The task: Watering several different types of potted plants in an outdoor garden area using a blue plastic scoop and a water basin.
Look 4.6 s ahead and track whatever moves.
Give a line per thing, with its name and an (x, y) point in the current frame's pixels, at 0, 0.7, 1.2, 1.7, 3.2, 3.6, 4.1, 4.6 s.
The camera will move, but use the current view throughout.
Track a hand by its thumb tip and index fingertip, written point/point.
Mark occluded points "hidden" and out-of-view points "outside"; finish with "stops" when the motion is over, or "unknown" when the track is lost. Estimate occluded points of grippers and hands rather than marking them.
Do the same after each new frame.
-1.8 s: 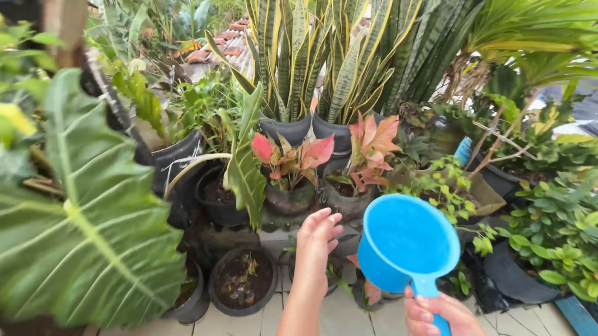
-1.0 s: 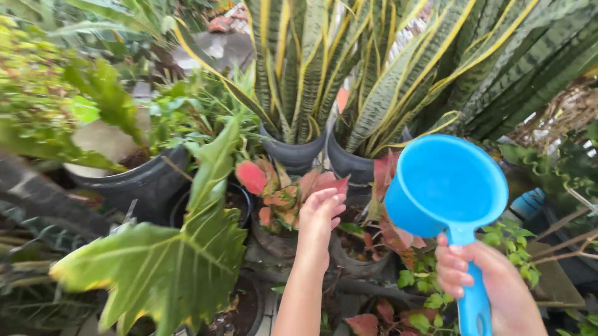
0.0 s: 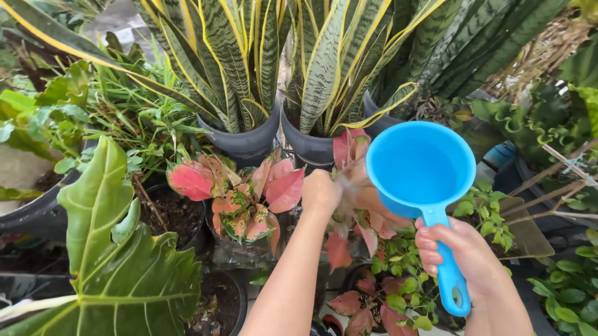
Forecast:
blue plastic water scoop: (422, 179) (444, 167) (452, 167) (446, 167) (463, 172) (429, 170) (422, 170) (421, 164)
left hand: (337, 181)/(332, 180) (372, 169)/(370, 163) (400, 187)/(392, 191) (370, 187)/(367, 182) (352, 189)/(342, 189) (356, 185)/(347, 187) (355, 193)/(350, 183) (355, 180)/(350, 171)
right hand: (426, 230)/(419, 227) (450, 216)/(439, 213) (456, 217)/(451, 216) (451, 217)/(446, 217) (465, 220)/(455, 216) (428, 217)/(425, 218) (419, 212)/(417, 214) (415, 207)/(417, 211)

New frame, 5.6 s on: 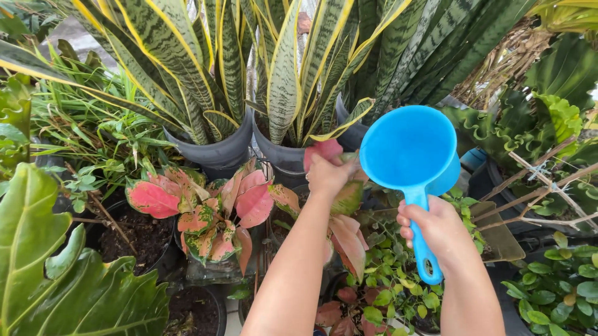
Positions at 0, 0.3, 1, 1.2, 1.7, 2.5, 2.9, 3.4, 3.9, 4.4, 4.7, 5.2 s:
blue plastic water scoop: (410, 161) (407, 156) (404, 161) (399, 154) (406, 145) (441, 159) (417, 146) (416, 152) (420, 174) (453, 180) (511, 195) (521, 206)
left hand: (358, 160)/(319, 157) (324, 163)/(319, 168) (334, 164)/(331, 170) (342, 169)/(339, 165) (350, 150)/(350, 148) (373, 170)/(369, 167) (363, 159)/(361, 155) (364, 148)/(365, 140) (354, 206)/(348, 199) (372, 234)/(362, 224) (396, 221)/(397, 218) (388, 244)/(382, 244)
right hand: (402, 208)/(402, 209) (400, 201)/(399, 203) (398, 208)/(397, 210) (391, 201)/(390, 203) (402, 194)/(398, 193) (434, 208)/(433, 209) (410, 193)/(410, 196) (417, 206)/(413, 203) (423, 230)/(425, 229) (451, 231)/(434, 224) (454, 239)/(449, 221) (463, 239)/(462, 227)

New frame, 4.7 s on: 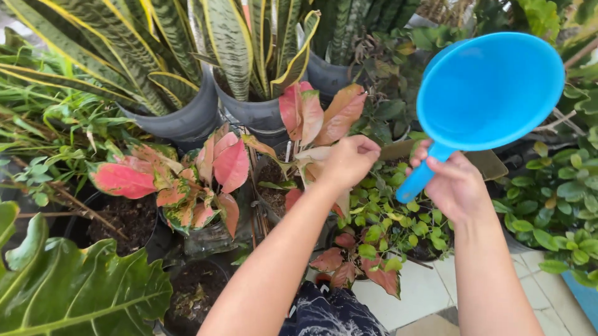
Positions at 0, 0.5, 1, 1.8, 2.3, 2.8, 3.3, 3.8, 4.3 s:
blue plastic water scoop: (484, 99) (497, 113) (452, 121) (434, 145) (433, 126) (428, 137) (479, 107) (488, 90) (468, 105)
left hand: (375, 155)/(376, 151) (374, 182)/(369, 183) (386, 213)/(359, 196) (374, 191)/(362, 172) (387, 171)/(385, 168) (381, 179)/(376, 176) (406, 186)/(394, 194) (425, 164)/(417, 151) (430, 177)/(423, 180)
right hand: (431, 157)/(425, 141) (443, 159)/(441, 147) (449, 173)/(443, 166) (456, 193)/(452, 189) (456, 181)/(457, 176) (457, 187)/(458, 179) (490, 150)/(477, 151) (465, 140)/(460, 123) (453, 153)/(451, 136)

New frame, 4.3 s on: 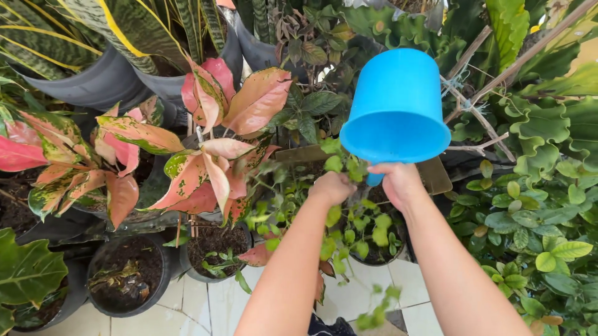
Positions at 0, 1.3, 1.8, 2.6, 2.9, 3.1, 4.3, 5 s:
blue plastic water scoop: (395, 114) (277, 123) outside outside outside outside hidden hidden
left hand: (355, 189)/(349, 190) (231, 264)/(229, 261) outside outside unknown
right hand: (372, 168)/(375, 148) (281, 210)/(283, 184) outside outside outside outside unknown

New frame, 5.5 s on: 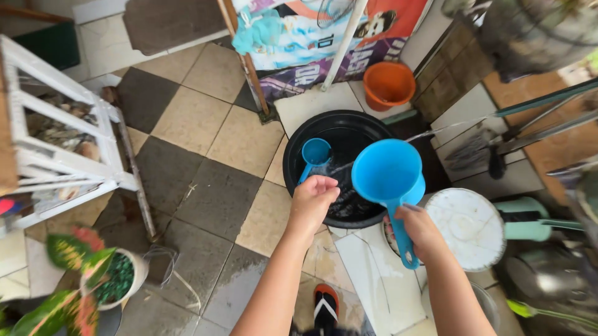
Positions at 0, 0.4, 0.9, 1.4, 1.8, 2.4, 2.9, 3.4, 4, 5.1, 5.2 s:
blue plastic water scoop: (390, 181) (367, 184) (344, 191) (359, 183) (458, 200) outside hidden hidden hidden hidden hidden
left hand: (339, 191)/(337, 185) (332, 188)/(331, 185) (323, 200)/(324, 197) (339, 188)/(340, 186) (401, 198)/(403, 194) outside unknown
right hand: (396, 214)/(389, 213) (364, 213)/(371, 198) (345, 203)/(346, 209) (368, 208)/(361, 211) (442, 255)/(428, 246) outside unknown

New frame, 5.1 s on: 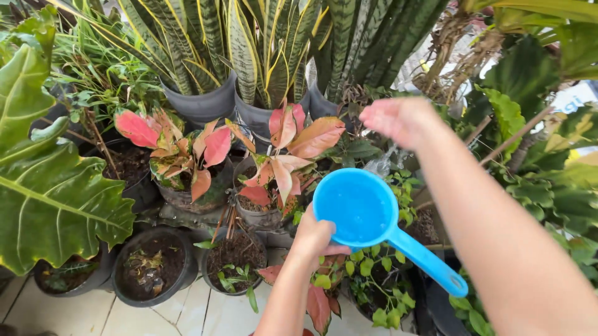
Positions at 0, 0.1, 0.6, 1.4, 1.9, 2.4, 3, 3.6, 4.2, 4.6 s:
blue plastic water scoop: (360, 213) (361, 213) (358, 195) (461, 211) (566, 204) outside outside outside outside outside
left hand: (330, 230)/(330, 199) (331, 229)/(329, 196) (334, 209)/(328, 179) (432, 217)/(424, 188) (537, 212)/(520, 185) outside/(577, 143) (515, 200)/(496, 177) (498, 196)/(489, 185) (515, 182)/(512, 178) (564, 191)/(556, 189)
right hand: (389, 103)/(373, 106) (395, 83)/(383, 85) (355, 161)/(354, 165) (585, 139)/(571, 145) outside outside outside outside outside outside

